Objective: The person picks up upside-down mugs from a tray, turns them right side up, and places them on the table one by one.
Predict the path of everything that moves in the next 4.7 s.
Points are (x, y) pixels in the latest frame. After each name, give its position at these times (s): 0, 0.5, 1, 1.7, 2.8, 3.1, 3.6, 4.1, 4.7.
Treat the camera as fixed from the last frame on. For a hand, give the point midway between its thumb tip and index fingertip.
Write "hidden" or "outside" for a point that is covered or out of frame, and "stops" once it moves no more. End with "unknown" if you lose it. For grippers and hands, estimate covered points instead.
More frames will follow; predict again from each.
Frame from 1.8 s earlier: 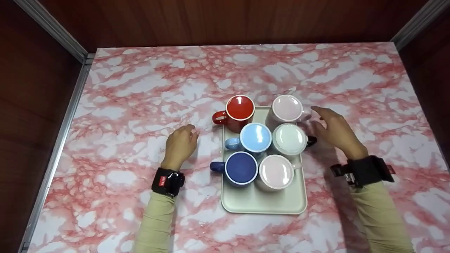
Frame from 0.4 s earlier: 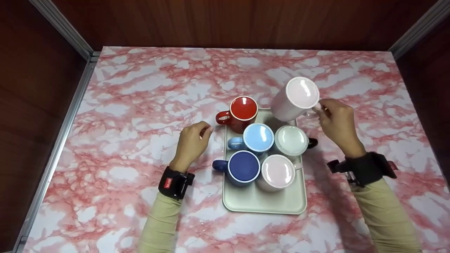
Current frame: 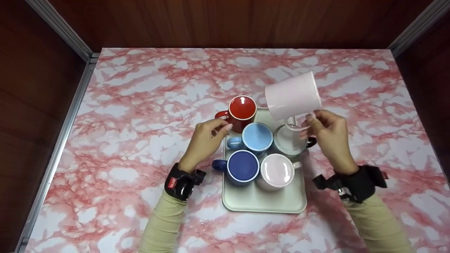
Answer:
tall pink mug: (293, 98) (281, 107) (277, 106) (237, 92) (181, 94) stops
left hand: (236, 125) (268, 131) (268, 124) (231, 110) (184, 106) (181, 107) (180, 105) (179, 108) (198, 108)
right hand: (309, 115) (288, 129) (282, 130) (299, 121) (320, 124) (323, 125) (324, 127) (322, 131) (322, 135)

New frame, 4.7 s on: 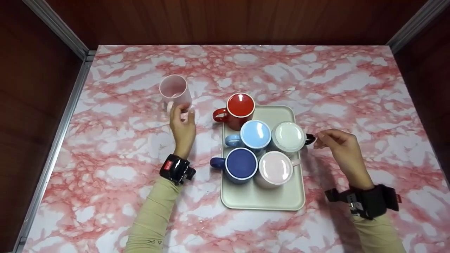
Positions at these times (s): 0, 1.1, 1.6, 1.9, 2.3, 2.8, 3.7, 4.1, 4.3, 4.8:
red mug: (240, 110) (241, 111) (241, 110) (241, 108) (238, 104) (243, 93) (271, 105) (274, 106) (276, 106) (279, 107)
left hand: (196, 106) (230, 114) (231, 114) (231, 112) (228, 107) (228, 100) (251, 114) (257, 117) (260, 119) (264, 122)
right hand: (320, 132) (309, 136) (295, 144) (291, 144) (286, 142) (277, 141) (265, 135) (269, 133) (273, 133) (279, 134)

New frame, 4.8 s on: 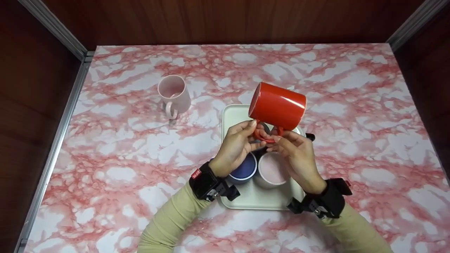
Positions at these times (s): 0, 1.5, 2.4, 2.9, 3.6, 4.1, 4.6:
red mug: (278, 107) (249, 86) (217, 76) (212, 85) (207, 90) (201, 90) (201, 93)
left hand: (263, 122) (230, 121) (215, 131) (210, 132) stops
right hand: (278, 134) (261, 111) (225, 87) (218, 88) (209, 94) (205, 102) (201, 110)

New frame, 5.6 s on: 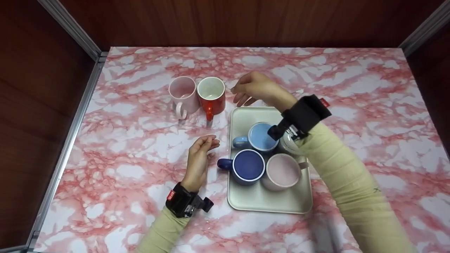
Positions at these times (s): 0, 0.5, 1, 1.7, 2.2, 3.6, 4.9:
white ribbed mug with black handle: (290, 143) (290, 143) (290, 143) (290, 143) (296, 141) (301, 134) (284, 128)
left hand: (217, 136) (225, 132) (253, 142) (275, 169) (276, 174) (253, 150) (272, 156)
right hand: (235, 90) (267, 95) (303, 110) (321, 139) (314, 140) (329, 134) (296, 149)

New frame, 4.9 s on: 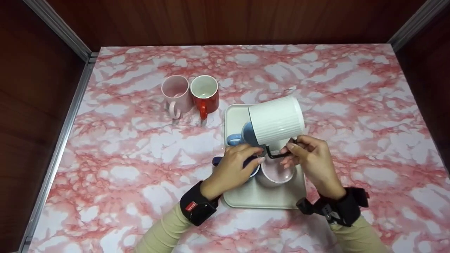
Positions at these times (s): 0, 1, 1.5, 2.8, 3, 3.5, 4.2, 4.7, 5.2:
white ribbed mug with black handle: (276, 122) (272, 124) (268, 127) (238, 104) (233, 98) (231, 87) (236, 89) (233, 86) (233, 84)
left hand: (267, 152) (266, 147) (264, 149) (235, 127) (231, 120) (229, 106) (234, 103) (233, 100) (233, 97)
right hand: (290, 144) (278, 148) (276, 151) (314, 136) (315, 135) (318, 134) unknown

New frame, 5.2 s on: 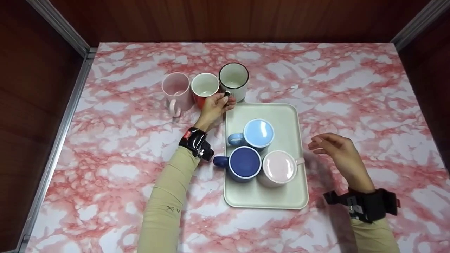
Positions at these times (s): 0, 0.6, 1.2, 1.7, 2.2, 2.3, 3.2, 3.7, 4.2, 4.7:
left hand: (234, 96) (234, 96) (235, 97) (233, 100) (235, 112) (237, 116) (244, 135) (245, 136) (246, 134) (247, 133)
right hand: (317, 137) (318, 137) (318, 138) (318, 138) (317, 139) (316, 140) (312, 147) (310, 149) (312, 149) (316, 145)

